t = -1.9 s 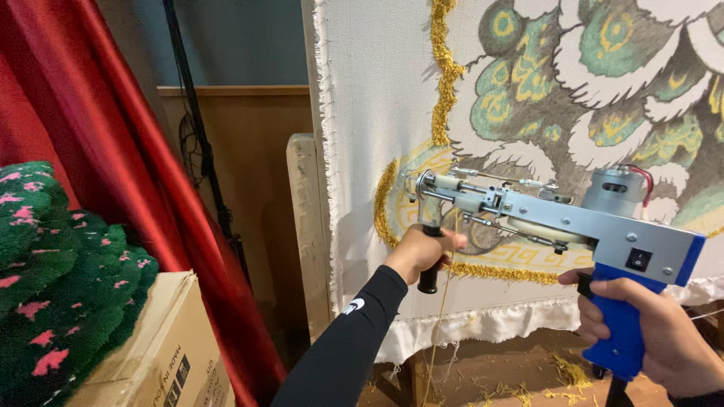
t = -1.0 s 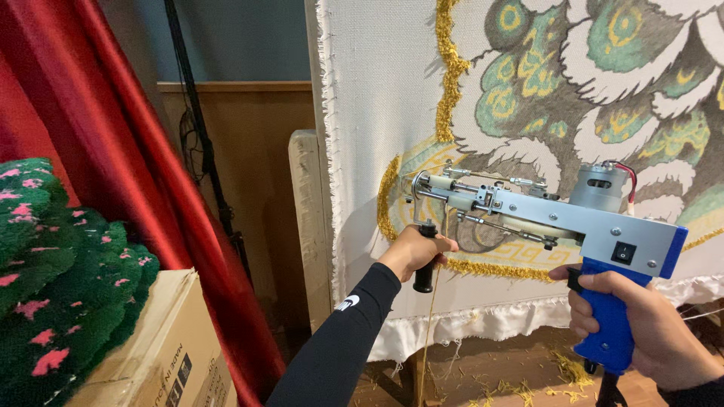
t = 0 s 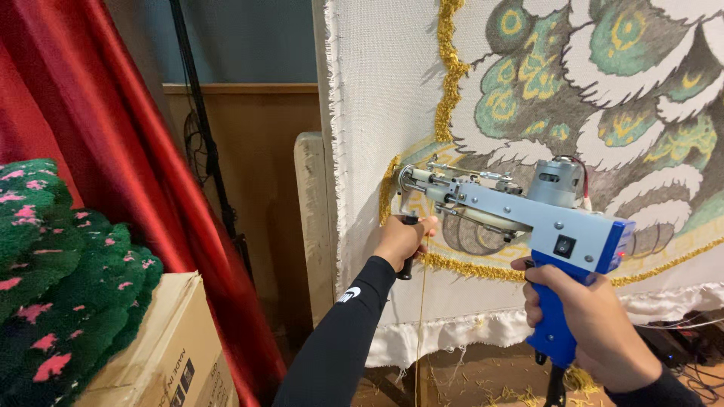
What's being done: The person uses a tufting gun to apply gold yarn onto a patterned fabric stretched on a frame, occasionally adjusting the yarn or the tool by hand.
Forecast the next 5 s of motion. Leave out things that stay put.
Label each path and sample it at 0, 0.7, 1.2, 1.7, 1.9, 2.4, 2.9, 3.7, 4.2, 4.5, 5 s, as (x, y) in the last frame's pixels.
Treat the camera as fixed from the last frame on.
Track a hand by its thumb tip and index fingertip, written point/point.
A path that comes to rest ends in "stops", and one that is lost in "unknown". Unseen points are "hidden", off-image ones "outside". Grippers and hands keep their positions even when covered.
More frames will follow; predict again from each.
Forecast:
blue and silver tufting gun: (529, 216) (531, 219) (525, 219) (529, 210) (530, 206) (541, 199) (588, 229) (606, 217) (630, 208) (631, 204) (638, 203)
left hand: (434, 219)/(429, 228) (431, 228)/(429, 232) (423, 225)/(424, 226) (424, 220)/(429, 216) (425, 215)/(429, 211) (435, 209)/(437, 204) (475, 223)/(469, 228) (483, 217)/(474, 224) (407, 185)/(390, 180) (406, 179)/(397, 182) (406, 203)/(390, 202)
right hand: (533, 269)/(518, 266) (530, 278)/(515, 276) (521, 276)/(512, 277) (526, 268)/(516, 271) (526, 265)/(518, 266) (540, 263)/(524, 262) (594, 292)/(569, 279) (618, 283)/(584, 268) (646, 283)/(600, 265) (648, 282)/(603, 268) (652, 279)/(608, 266)

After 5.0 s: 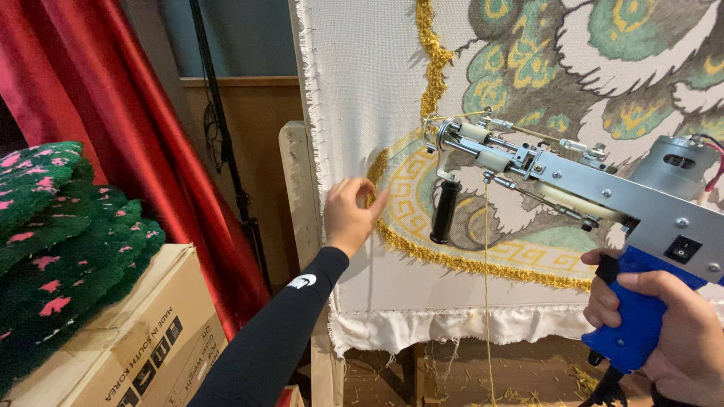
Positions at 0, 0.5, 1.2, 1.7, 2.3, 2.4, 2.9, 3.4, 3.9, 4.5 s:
blue and silver tufting gun: (624, 199) (620, 199) (622, 198) (617, 199) (618, 197) (619, 196) (615, 198) (615, 198) (612, 197) (555, 231)
left hand: (386, 192)/(372, 191) (384, 180)/(379, 182) (384, 177)/(378, 181) (401, 210)/(385, 220) (388, 239)/(374, 243) (390, 247)/(386, 251) (387, 240)/(376, 249) (390, 234)/(367, 197) (388, 225)/(369, 189) (435, 255)/(421, 240)
right hand: (631, 280)/(591, 266) (629, 281)/(589, 265) (630, 281)/(590, 266) (628, 283)/(582, 266) (628, 285)/(588, 267) (628, 283)/(587, 266) (627, 283)/(587, 266) (627, 281)/(587, 266) (629, 282)/(588, 267) (584, 298)/(549, 287)

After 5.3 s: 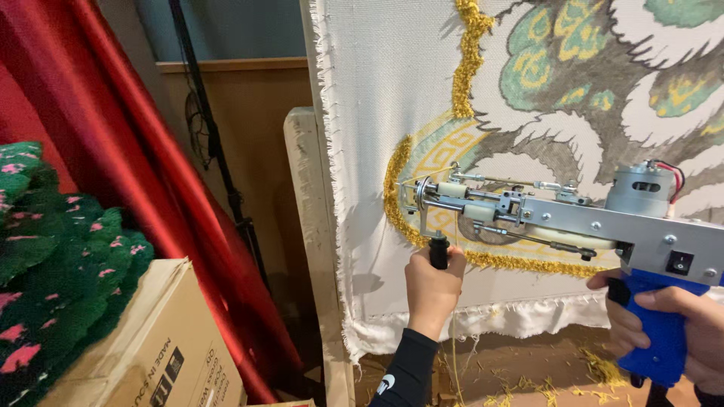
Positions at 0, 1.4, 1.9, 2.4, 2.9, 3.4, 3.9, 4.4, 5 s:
blue and silver tufting gun: (618, 227) (620, 218) (628, 219) (632, 217) (620, 208) (615, 207) (591, 201) (553, 201) (557, 187)
left hand: (461, 246)/(457, 262) (475, 221)/(466, 232) (474, 220)/(467, 232) (473, 222)/(464, 232) (469, 218)/(462, 230) (471, 218)/(466, 226) (457, 210)/(455, 223) (438, 203)/(440, 217) (438, 195)/(439, 207)
right hand: (645, 297)/(600, 285) (614, 276)/(603, 285) (626, 275)/(617, 288) (633, 277)/(622, 293) (618, 265)/(614, 281) (611, 266)/(604, 277) (581, 258)/(570, 265) (539, 254)/(524, 264) (543, 236)/(533, 256)

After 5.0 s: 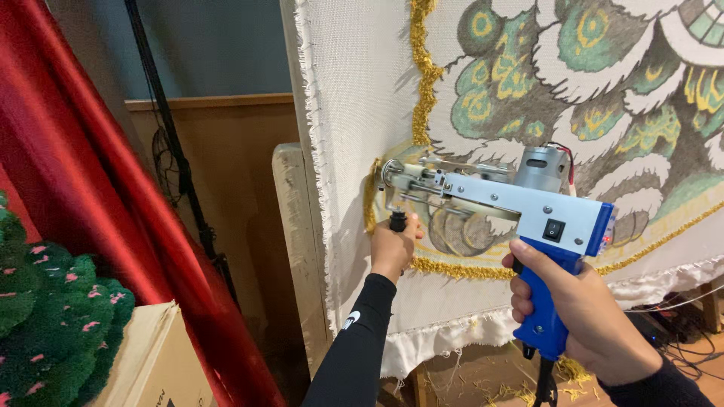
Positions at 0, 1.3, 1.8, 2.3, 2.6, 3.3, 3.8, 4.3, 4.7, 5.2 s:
blue and silver tufting gun: (519, 202) (608, 203) (601, 214) (585, 213) (580, 210) (558, 207) (587, 215) (578, 210) (574, 210) (588, 218)
left hand: (415, 215)/(416, 227) (471, 218)/(475, 224) (463, 226)/(471, 230) (461, 237)/(463, 250) (459, 234)/(459, 249) (447, 227)/(450, 231) (454, 228)/(457, 234) (453, 228)/(455, 231) (450, 228)/(454, 233) (455, 231)/(457, 238)
right hand: (518, 246)/(511, 263) (623, 260)/(590, 268) (618, 270)/(589, 278) (599, 265)/(592, 282) (593, 262)/(575, 276) (571, 259)/(552, 269) (601, 266)/(597, 284) (590, 260)/(569, 277) (586, 259)/(568, 272) (598, 268)/(584, 285)

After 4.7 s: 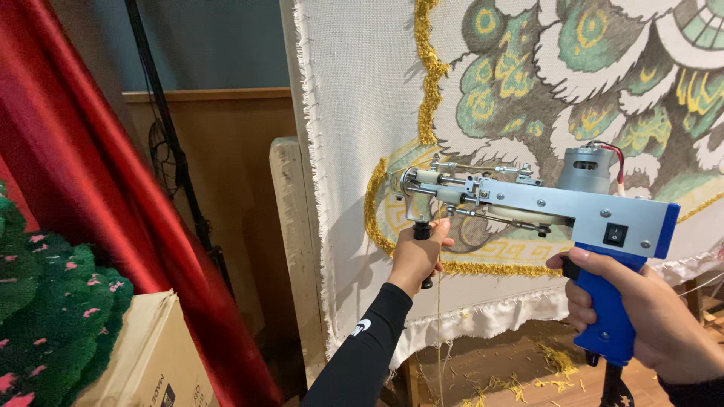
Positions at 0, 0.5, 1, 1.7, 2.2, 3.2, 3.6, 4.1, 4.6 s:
blue and silver tufting gun: (566, 206) (579, 213) (567, 208) (579, 210) (566, 203) (509, 202) (507, 199) (523, 190) (589, 212)
left hand: (445, 222)/(448, 228) (450, 225)/(451, 233) (446, 224)/(446, 229) (449, 225)/(451, 231) (444, 222)/(443, 229) (414, 215)/(416, 221) (413, 210)/(415, 213) (426, 201)/(426, 203) (457, 214)/(464, 216)
right hand: (577, 253)/(559, 266) (588, 262)/(574, 279) (577, 258)/(556, 272) (593, 263)/(571, 274) (575, 251)/(556, 264) (511, 246)/(504, 262) (508, 243)/(502, 261) (526, 238)/(511, 251) (599, 264)/(570, 270)

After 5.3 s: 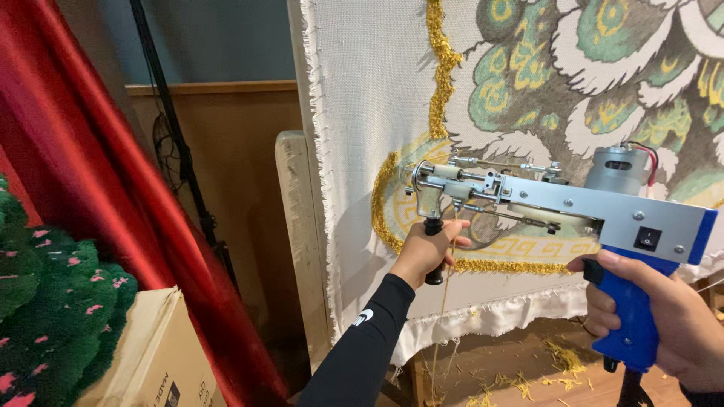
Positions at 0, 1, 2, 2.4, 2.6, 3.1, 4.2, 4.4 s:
blue and silver tufting gun: (593, 206) (561, 191) (532, 189) (544, 188) (566, 203) (629, 216) (645, 182) (651, 181)
left hand: (457, 224)/(467, 225) (450, 213)/(452, 226) (432, 198)/(434, 206) (442, 199)/(440, 197) (459, 211)/(454, 204) (493, 214)/(488, 222) (410, 180)/(401, 176) (423, 195)/(409, 192)
right hand: (606, 257)/(574, 268) (568, 240)/(550, 256) (532, 235)/(524, 251) (549, 242)/(532, 252) (574, 258)/(555, 260) (631, 267)/(592, 272) (651, 249)/(608, 243) (657, 249)/(612, 242)

